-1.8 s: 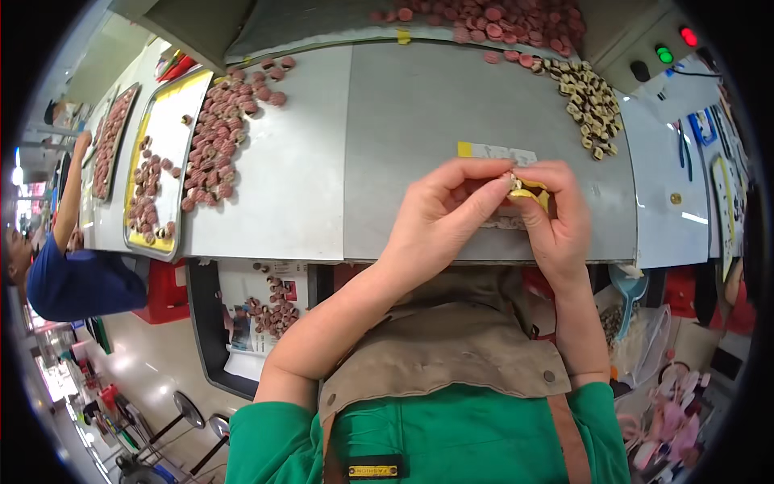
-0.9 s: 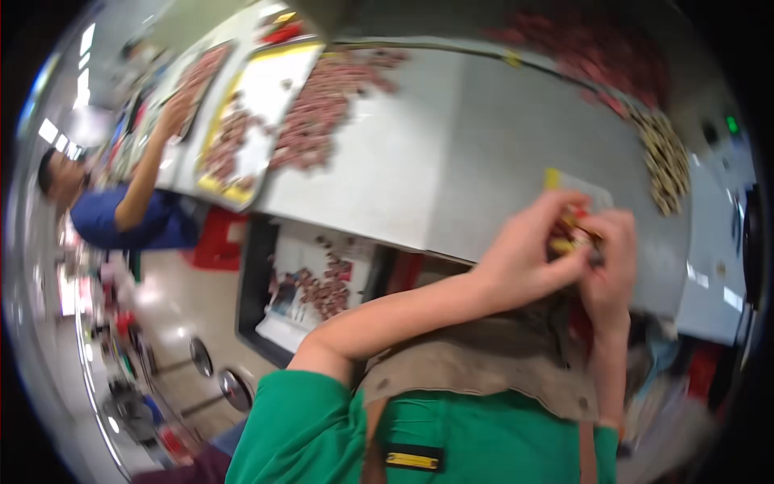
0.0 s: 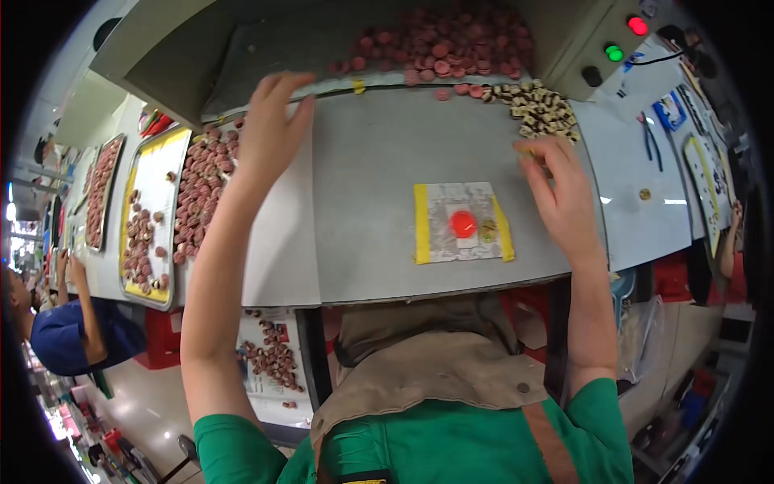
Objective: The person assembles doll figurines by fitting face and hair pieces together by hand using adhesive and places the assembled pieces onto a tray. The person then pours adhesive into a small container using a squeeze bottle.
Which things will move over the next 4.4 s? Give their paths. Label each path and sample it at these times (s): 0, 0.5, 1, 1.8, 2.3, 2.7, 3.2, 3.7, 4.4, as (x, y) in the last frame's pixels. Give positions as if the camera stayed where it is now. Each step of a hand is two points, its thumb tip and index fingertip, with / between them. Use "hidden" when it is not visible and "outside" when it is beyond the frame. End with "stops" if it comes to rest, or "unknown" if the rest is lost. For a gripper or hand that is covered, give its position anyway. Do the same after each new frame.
pink doll hair piece: hidden (433, 130) (461, 163) (355, 199) (421, 222) (417, 218) (425, 221) (438, 224) (470, 241)
cream and brown doll face piece: hidden hidden hidden (516, 201) (459, 230) (452, 228) (458, 226) (446, 229) (476, 246)
left hand: (308, 97)/(310, 76) (402, 107)/(418, 96) (452, 171)/(455, 156) (353, 199)/(358, 187) (407, 225)/(422, 203) (401, 223)/(415, 199) (407, 223)/(421, 204) (429, 229)/(435, 214) (477, 255)/(463, 205)
right hand: (531, 165)/(526, 151) (486, 115)/(485, 98) (529, 210)/(524, 193) (523, 211)/(522, 195) (474, 239)/(463, 222) (468, 234)/(455, 220) (472, 233)/(465, 220) (454, 238)/(454, 217) (461, 251)/(473, 231)

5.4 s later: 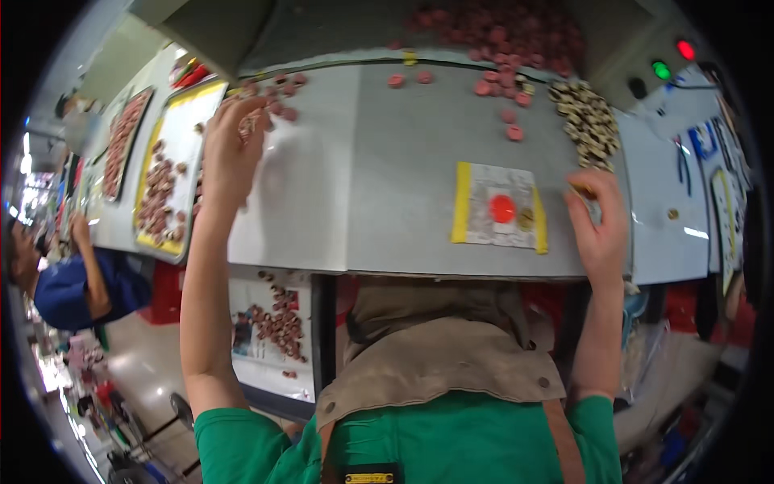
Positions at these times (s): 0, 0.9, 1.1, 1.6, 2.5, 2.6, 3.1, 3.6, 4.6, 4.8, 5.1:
pink doll hair piece: (395, 80) (430, 156) (460, 174) (464, 180) (459, 178) (459, 181) (467, 180) (472, 182) hidden hidden hidden
cream and brown doll face piece: hidden hidden hidden (553, 193) (542, 190) (540, 189) (489, 204) (492, 203) (460, 304) (496, 325) (498, 237)
left hand: (264, 121)/(264, 102) (441, 148)/(450, 140) (461, 171)/(469, 162) (456, 182)/(470, 166) (444, 181)/(462, 167) (442, 182)/(461, 167) (441, 182)/(460, 168) (443, 183)/(463, 172) (452, 330)/(440, 255) (486, 352)/(476, 275) (501, 252)/(491, 194)
right hand: (573, 198)/(574, 181) (552, 125)/(552, 110) (571, 194)/(576, 178) (548, 203)/(550, 182) (548, 203)/(553, 181) (547, 202)/(549, 182) (499, 214)/(495, 199) (502, 214)/(499, 197) (452, 303)/(462, 278) (480, 321)/(501, 297) (484, 246)/(496, 222)

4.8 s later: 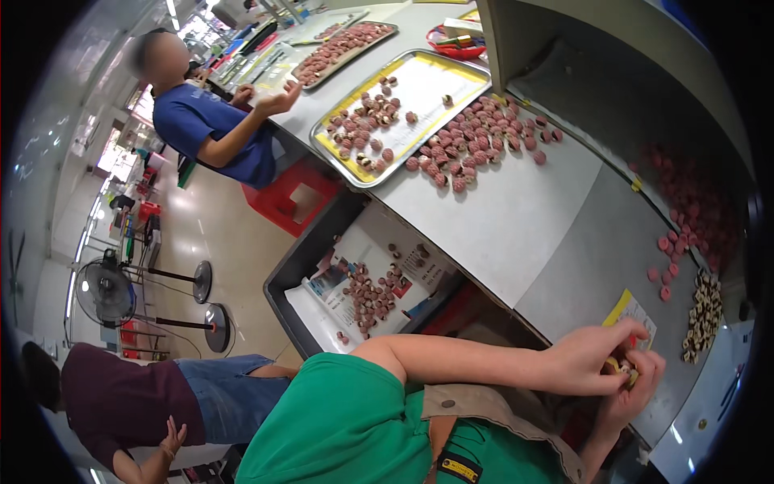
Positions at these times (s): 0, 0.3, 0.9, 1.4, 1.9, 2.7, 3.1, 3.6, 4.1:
cream and brown doll face piece: (625, 367) (636, 325) (638, 328) hidden hidden hidden hidden hidden hidden
pink doll hair piece: (653, 275) (653, 275) (653, 275) (653, 275) (660, 255) (627, 280) (623, 277) (624, 281) (628, 293)
cream and brown doll face piece: hidden hidden hidden hidden hidden (666, 306) (659, 307) (630, 308) (640, 306)
left hand: (620, 375)/(640, 329) (632, 335)/(646, 298) (637, 329)/(648, 302) (452, 110)/(444, 100) (662, 261)/(668, 253) (632, 269)/(639, 271) (621, 269)/(632, 267) (625, 276)/(633, 269) (631, 285)/(636, 284)
right hand: (613, 363)/(631, 354) (628, 325)/(640, 316) (630, 333)/(650, 323) (643, 331)/(658, 320) (697, 300)/(702, 291) (667, 316)/(674, 307) (659, 316)/(663, 307) (634, 316)/(636, 304) (637, 314)/(641, 304)

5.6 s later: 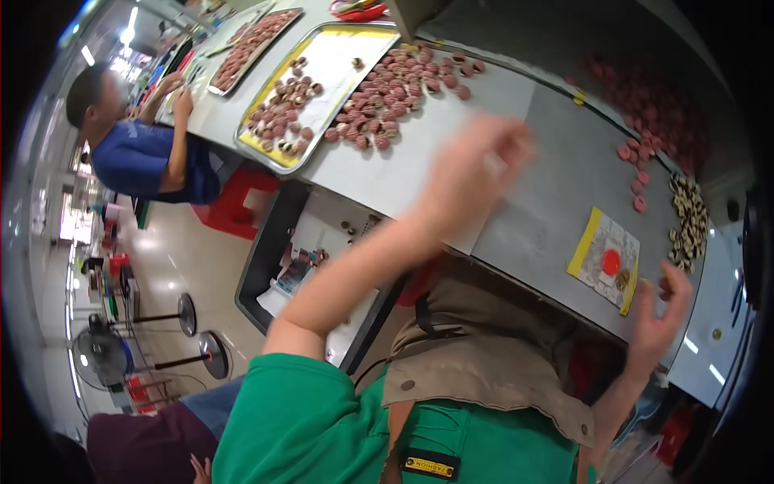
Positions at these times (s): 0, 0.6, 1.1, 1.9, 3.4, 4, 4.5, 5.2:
pink doll hair piece: hidden hidden hidden (609, 214) (608, 219) (623, 244) (633, 264) (627, 276)
cream and brown doll face piece: hidden hidden (682, 255) hidden (612, 223) (619, 249) hidden hidden
pink doll hair piece: hidden hidden (591, 168) (576, 183) stops
left hand: (515, 157)/(515, 132) (590, 125)/(595, 109) (619, 170)/(621, 160) (604, 205)/(614, 202) (604, 209)/(610, 210) (614, 239)/(615, 213) (621, 269)/(632, 223) (626, 278)/(627, 237)
right hand: (643, 285)/(659, 264) (677, 272)/(688, 254) (678, 268)/(687, 255) (646, 247)/(649, 235) (617, 233)/(622, 219) (603, 248)/(623, 230) (608, 249)/(641, 228) (603, 268)/(639, 249)

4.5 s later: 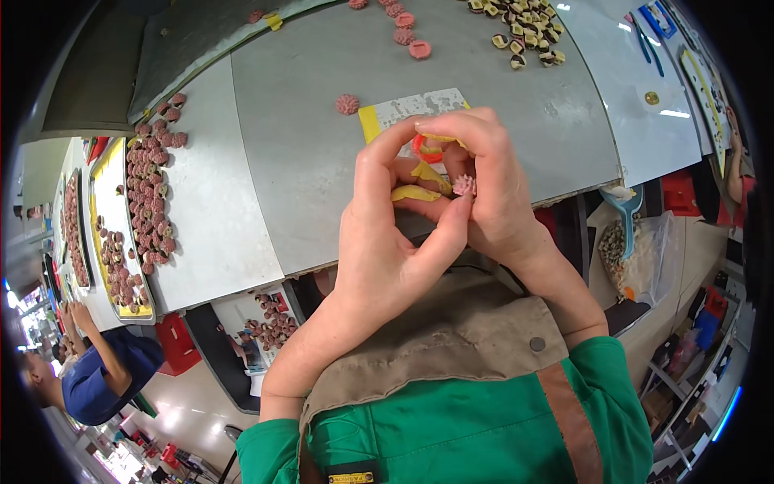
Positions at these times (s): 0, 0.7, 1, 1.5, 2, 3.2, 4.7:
pink doll hair piece: (464, 185) (460, 221) (446, 199) (442, 179) (448, 182) hidden hidden
pink doll hair piece: (347, 104) (347, 104) (347, 104) (347, 104) (347, 104) hidden (365, 149)
cream and brown doll face piece: hidden hidden hidden hidden hidden (519, 62) (502, 111)
left hand: (450, 203)/(410, 123) (459, 228)/(426, 146) (436, 206)/(409, 137) (411, 159)/(420, 127) (429, 164)/(431, 128) (332, 118)/(337, 88) (302, 180)/(329, 140)
right hand: (407, 190)/(420, 130) (411, 235)/(429, 189) (425, 221)/(450, 172) (423, 220)/(440, 155) (430, 219)/(444, 165) (546, 79)/(538, 58) (513, 123)/(512, 90)

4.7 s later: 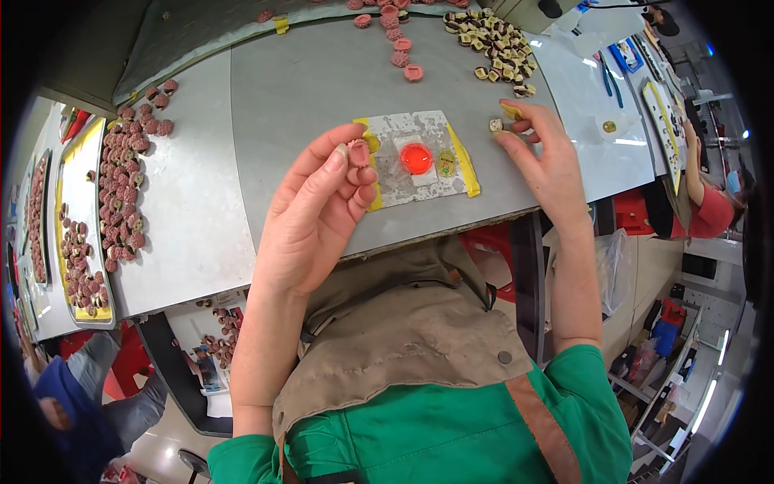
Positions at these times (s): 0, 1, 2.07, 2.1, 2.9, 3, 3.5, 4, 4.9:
pink doll hair piece: (358, 152) (354, 156) (407, 175) (406, 176) hidden hidden hidden hidden hidden
cream and brown doll face piece: (496, 125) (405, 161) (419, 179) (418, 181) (402, 337) (400, 345) hidden hidden hidden
pink doll hair piece: (414, 73) (414, 73) (414, 73) (414, 73) (414, 73) (414, 73) (414, 73) (417, 70) (360, 144)
cream and brown doll face piece: hidden hidden hidden hidden hidden hidden hidden (519, 68) (487, 114)
left hand: (332, 156)/(357, 126) (323, 163)/(348, 135) (412, 185)/(399, 148) (406, 185)/(391, 144) (414, 373)/(384, 313) (400, 375)/(373, 317) (66, 240)/(62, 242) (437, 73)/(435, 54) (346, 135)/(365, 111)
right hand: (504, 136)/(507, 108) (424, 169)/(410, 153) (424, 196)/(428, 160) (419, 199)/(422, 158) (390, 331)/(405, 307) (384, 340)/(402, 303) (449, 224)/(452, 187) (532, 85)/(528, 63) (492, 129)/(487, 100)

